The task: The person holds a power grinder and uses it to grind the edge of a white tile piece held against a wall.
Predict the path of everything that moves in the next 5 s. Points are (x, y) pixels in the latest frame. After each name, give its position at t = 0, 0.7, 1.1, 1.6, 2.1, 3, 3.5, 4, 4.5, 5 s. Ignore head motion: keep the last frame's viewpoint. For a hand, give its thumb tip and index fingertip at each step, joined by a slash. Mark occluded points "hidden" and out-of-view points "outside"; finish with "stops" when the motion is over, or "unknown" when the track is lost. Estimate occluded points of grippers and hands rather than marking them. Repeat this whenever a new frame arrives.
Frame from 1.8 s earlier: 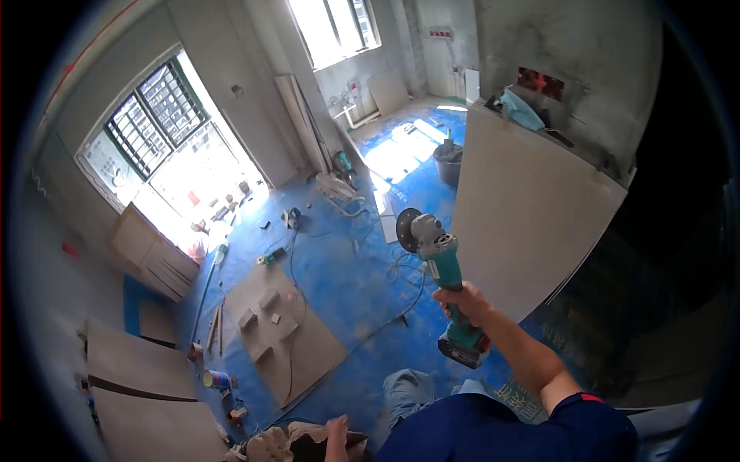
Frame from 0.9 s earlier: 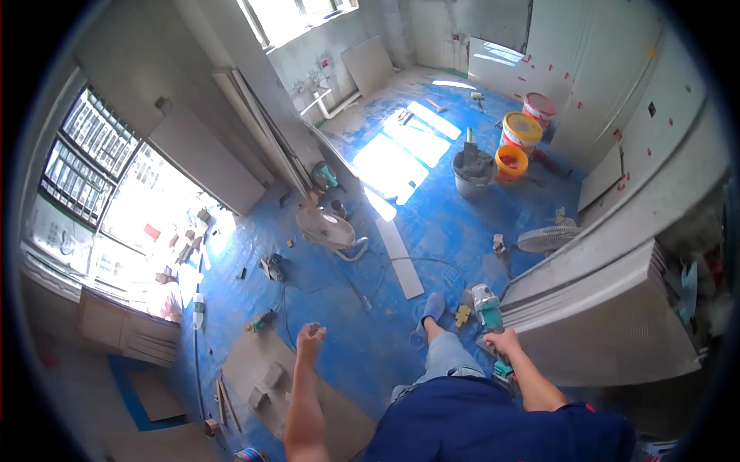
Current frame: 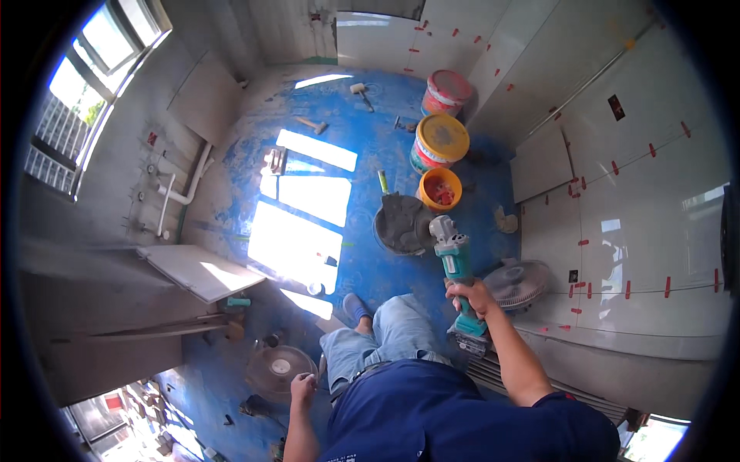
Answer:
teal cordless angle grinder: (458, 268) (328, 46) (298, 34) (297, 20) (301, 18) (303, 22) (306, 22) (306, 23) (306, 24) (300, 21)
left hand: (314, 375)/(314, 374) (312, 44)/(321, 30) (300, 15)/(303, 15) (306, 8)/(307, 7) (308, 4)/(307, 7) (307, 5)/(301, 12) stops
right hand: (453, 287)/(449, 287) (346, 53)/(317, 65) (313, 30)/(289, 48) outside outside outside outside outside outside outside

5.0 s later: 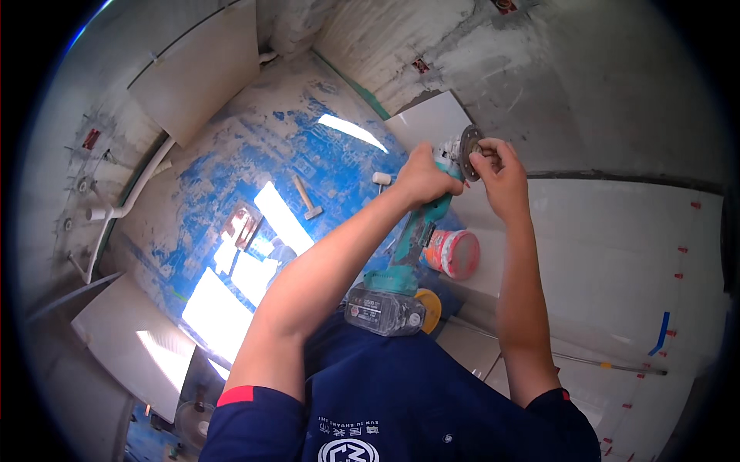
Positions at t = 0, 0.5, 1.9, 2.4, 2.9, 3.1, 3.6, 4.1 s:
left hand: (459, 186)/(435, 161) (460, 187)/(435, 162) (459, 191)/(437, 165) (459, 194)/(439, 166) (458, 195)/(437, 167) (458, 195)/(438, 166) (453, 196)/(439, 163) (445, 197)/(432, 161)
right hand: (475, 153)/(482, 146) (491, 143)/(486, 146) (483, 149)/(493, 161) (488, 143)/(491, 167) (483, 144)/(489, 160) (480, 154)/(489, 159) (466, 151)/(477, 161) (448, 154)/(462, 158)

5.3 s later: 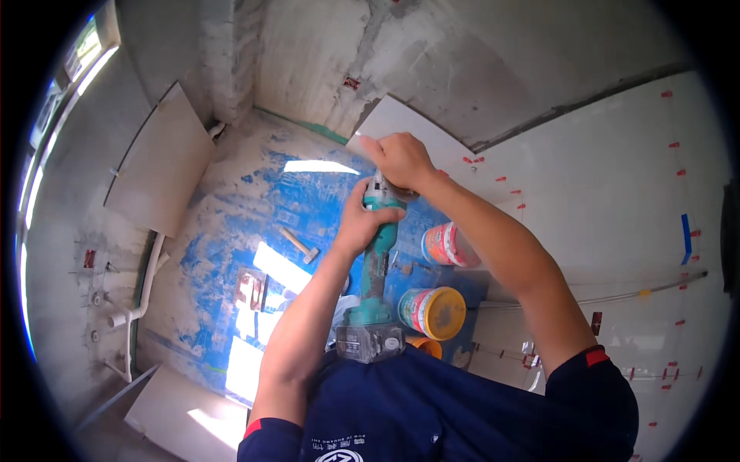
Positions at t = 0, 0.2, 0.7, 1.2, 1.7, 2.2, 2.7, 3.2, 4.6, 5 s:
teal cordless angle grinder: (379, 245) (377, 245) (367, 236) (345, 209) (392, 217) (407, 219) (408, 221) (430, 224) (419, 332) (435, 280)
left hand: (399, 212)/(384, 184) (396, 215)/(379, 187) (386, 237)/(377, 228) (350, 201)/(363, 197) (378, 224)/(408, 198) (396, 218)/(401, 227) (395, 223)/(402, 229) (351, 231)/(358, 235) (226, 334)/(227, 343) (286, 217)/(280, 223)
right hand: (365, 139)/(383, 160) (370, 136)/(381, 162) (345, 149)/(358, 160) (366, 247)/(352, 255) (415, 250)/(369, 248) (390, 223)/(382, 233) (393, 226)/(384, 230) (412, 227)/(409, 233) (405, 341)/(407, 346) (425, 283)/(423, 291)

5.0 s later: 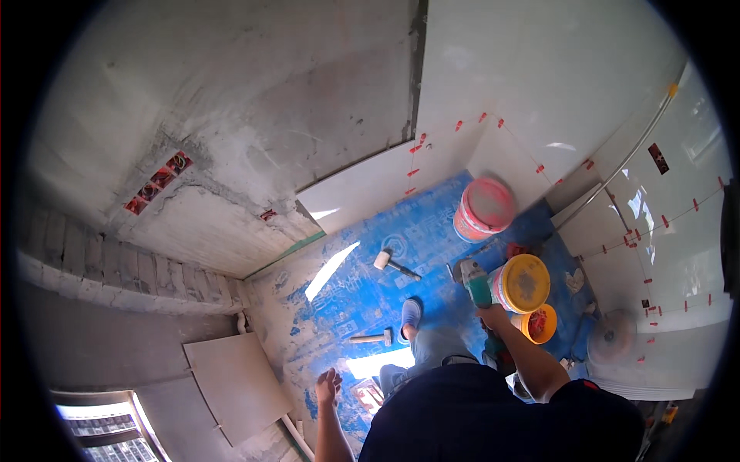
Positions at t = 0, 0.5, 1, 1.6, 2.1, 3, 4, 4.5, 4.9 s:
teal cordless angle grinder: (483, 300) (412, 237) (348, 210) (340, 192) (350, 183) (393, 208) (357, 197) (344, 198) (343, 194)
left hand: (332, 369)/(335, 372) (352, 320)/(356, 330) (340, 226)/(349, 234) (346, 194)/(349, 200) (339, 206)/(342, 208) (328, 192)/(328, 193) (322, 194)/(323, 196) (340, 214)/(352, 211) (351, 205)/(359, 207)
right hand: (476, 312)/(480, 320) (407, 251)/(416, 258) (342, 221)/(349, 230) (332, 199)/(342, 207) (348, 193)/(356, 197) (387, 222)/(391, 224) (359, 201)/(360, 211) (344, 205)/(350, 216) (342, 197)/(348, 207)

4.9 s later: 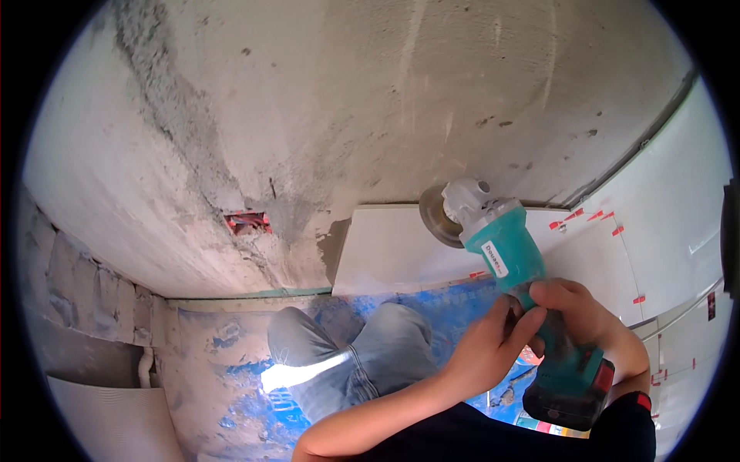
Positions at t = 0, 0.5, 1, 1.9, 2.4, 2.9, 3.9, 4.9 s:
teal cordless angle grinder: (517, 271) (516, 260) (515, 256) (516, 253) (514, 253) (562, 287) (609, 332) (600, 256)
left hand: (535, 314)/(528, 317) (540, 299)/(526, 312) (539, 296)/(525, 310) (537, 292)/(529, 303) (536, 297)/(529, 301) (579, 336)/(560, 332) (556, 209)/(551, 199) (532, 222)/(532, 231)
right hand: (536, 287)/(522, 314) (535, 270)/(520, 296) (535, 265)/(518, 292) (535, 258)/(518, 297) (532, 259)/(517, 299) (583, 313)/(563, 328) (614, 341)/(599, 352) (606, 262)/(595, 282)

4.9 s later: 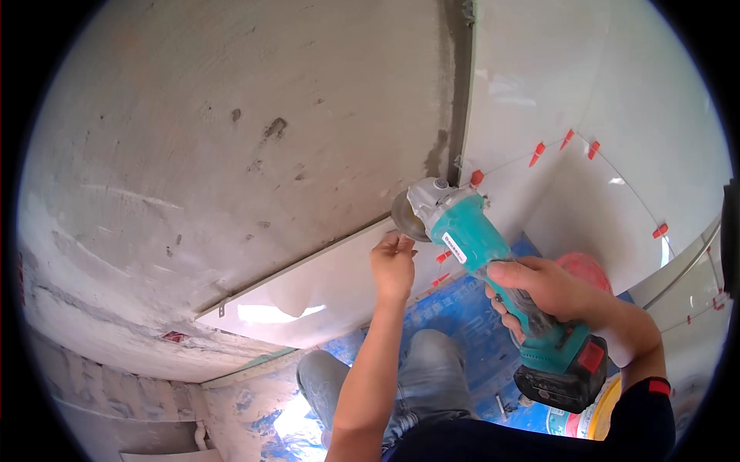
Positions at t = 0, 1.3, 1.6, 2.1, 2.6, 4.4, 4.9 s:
teal cordless angle grinder: (488, 256) (463, 245) (461, 243) (463, 240) (458, 240) (500, 402) (501, 449)
left hand: (407, 229)/(417, 239) (477, 272)/(504, 279) (479, 268)/(501, 270) (478, 261)/(498, 261) (473, 255)/(486, 266) (277, 176)/(240, 145) unknown
right hand: (494, 268)/(496, 299) (472, 250)/(474, 272) (470, 246)/(476, 274) (467, 242)/(475, 274) (465, 239)/(477, 278) (492, 422)/(496, 409) (484, 458)/(492, 452)

